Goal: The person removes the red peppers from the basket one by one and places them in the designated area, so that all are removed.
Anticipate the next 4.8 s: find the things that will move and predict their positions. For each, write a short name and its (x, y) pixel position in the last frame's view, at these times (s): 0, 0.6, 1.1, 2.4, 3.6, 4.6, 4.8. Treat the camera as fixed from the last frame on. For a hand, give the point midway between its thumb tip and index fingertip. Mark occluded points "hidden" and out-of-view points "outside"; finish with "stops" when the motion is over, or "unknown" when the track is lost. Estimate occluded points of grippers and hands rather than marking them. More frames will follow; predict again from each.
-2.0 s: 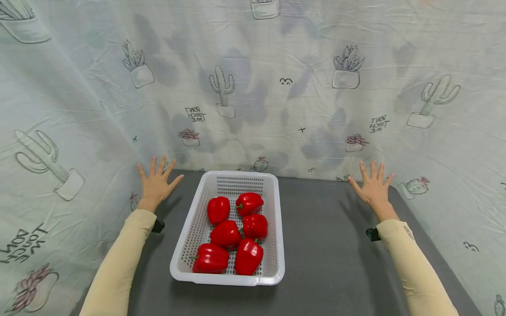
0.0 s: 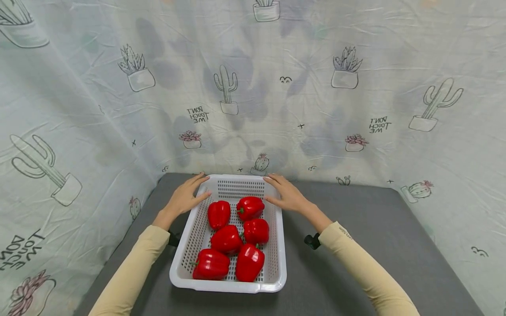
red bell pepper: (251, 208) (251, 208) (251, 208) (247, 201) (265, 187) (295, 189) (301, 192)
right hand: (262, 189) (247, 196) (244, 201) (243, 197) (266, 184) (297, 187) (303, 190)

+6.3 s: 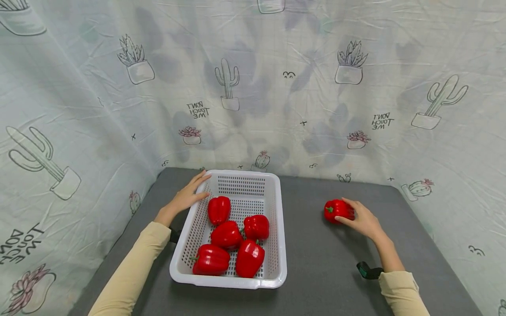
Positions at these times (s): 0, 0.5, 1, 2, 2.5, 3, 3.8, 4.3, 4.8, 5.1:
right hand: (339, 209) (342, 208) (342, 203) (328, 194) (307, 190) (283, 188) (251, 208) (244, 223) (246, 223) (250, 216)

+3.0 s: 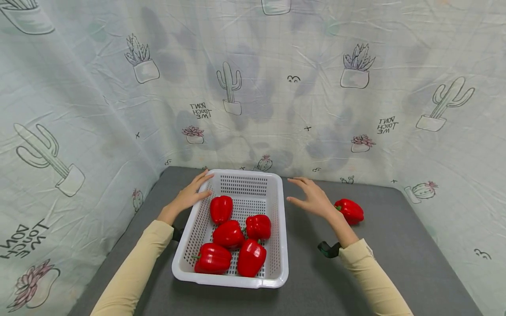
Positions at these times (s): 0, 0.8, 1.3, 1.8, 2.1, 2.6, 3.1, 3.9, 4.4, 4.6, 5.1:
red bell pepper: (259, 226) (259, 226) (259, 226) (258, 226) (260, 221) (264, 203) (274, 192) (298, 193) (310, 198) (313, 200) (317, 203)
right hand: (286, 191) (253, 210) (246, 225) (248, 226) (252, 219) (257, 200) (270, 189) (295, 188) (308, 193) (311, 195) (315, 198)

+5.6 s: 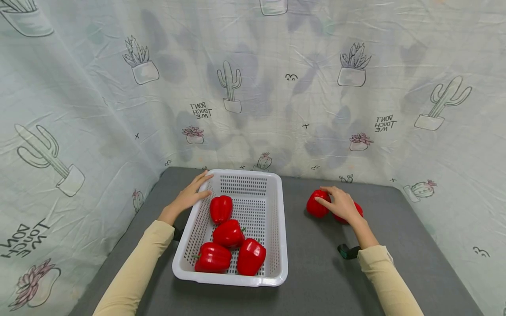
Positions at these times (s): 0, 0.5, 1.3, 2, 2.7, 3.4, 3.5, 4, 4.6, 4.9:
right hand: (318, 195) (319, 191) (319, 193) (323, 193) (323, 194) (317, 188) (315, 187) (300, 181) (280, 179) (269, 179)

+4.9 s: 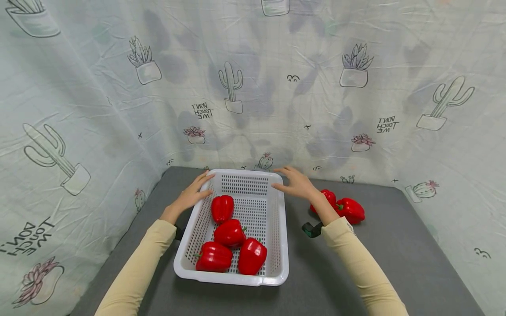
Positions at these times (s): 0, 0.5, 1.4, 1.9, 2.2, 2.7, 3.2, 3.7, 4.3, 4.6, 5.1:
red bell pepper: (223, 208) (223, 208) (223, 208) (223, 208) (223, 208) (223, 208) (222, 208) (224, 205) (228, 198) (232, 194) (241, 185)
right hand: (270, 179) (255, 183) (231, 190) (224, 194) (221, 198) (219, 201) (219, 205) (220, 203) (224, 195) (229, 191) (239, 183)

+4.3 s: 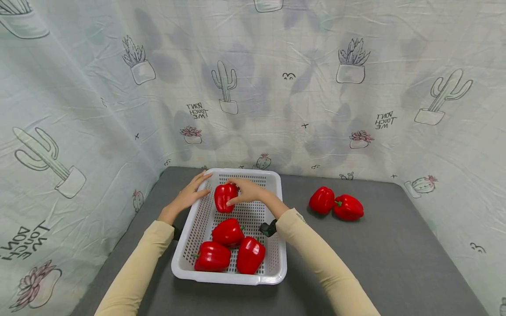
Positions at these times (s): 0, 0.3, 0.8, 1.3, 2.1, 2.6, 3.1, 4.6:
red bell pepper: (226, 197) (229, 194) (239, 184) (252, 176) (276, 171) (288, 173) (295, 179) (293, 192)
right hand: (222, 195) (226, 191) (237, 182) (251, 173) (275, 169) (288, 172) (294, 179) (292, 193)

